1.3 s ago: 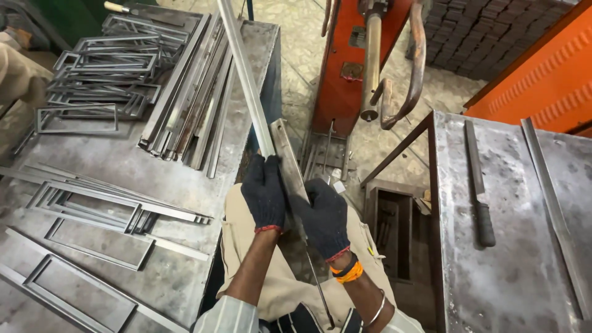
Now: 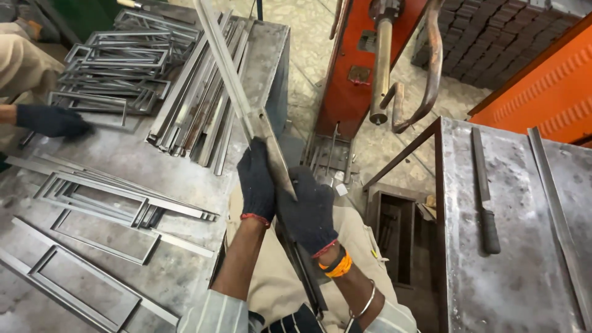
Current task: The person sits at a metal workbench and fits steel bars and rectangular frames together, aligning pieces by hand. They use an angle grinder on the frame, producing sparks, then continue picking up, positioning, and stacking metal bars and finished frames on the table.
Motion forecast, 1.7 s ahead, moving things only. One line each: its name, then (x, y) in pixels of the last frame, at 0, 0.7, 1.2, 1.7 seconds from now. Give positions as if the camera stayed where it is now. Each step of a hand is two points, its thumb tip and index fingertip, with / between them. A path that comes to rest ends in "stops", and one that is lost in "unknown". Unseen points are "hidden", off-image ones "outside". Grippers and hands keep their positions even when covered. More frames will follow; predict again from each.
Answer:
long steel bar: (239, 97) (218, 168) (209, 180) (241, 188)
flat steel channel piece with holes: (277, 159) (239, 182) (227, 184) (250, 187)
left hand: (256, 142)/(270, 157) (212, 157)/(233, 163) (204, 165)/(226, 179) (157, 193)/(160, 181)
right hand: (280, 188)/(288, 177) (268, 217)/(248, 228) (259, 208)/(232, 236) (281, 212)/(259, 233)

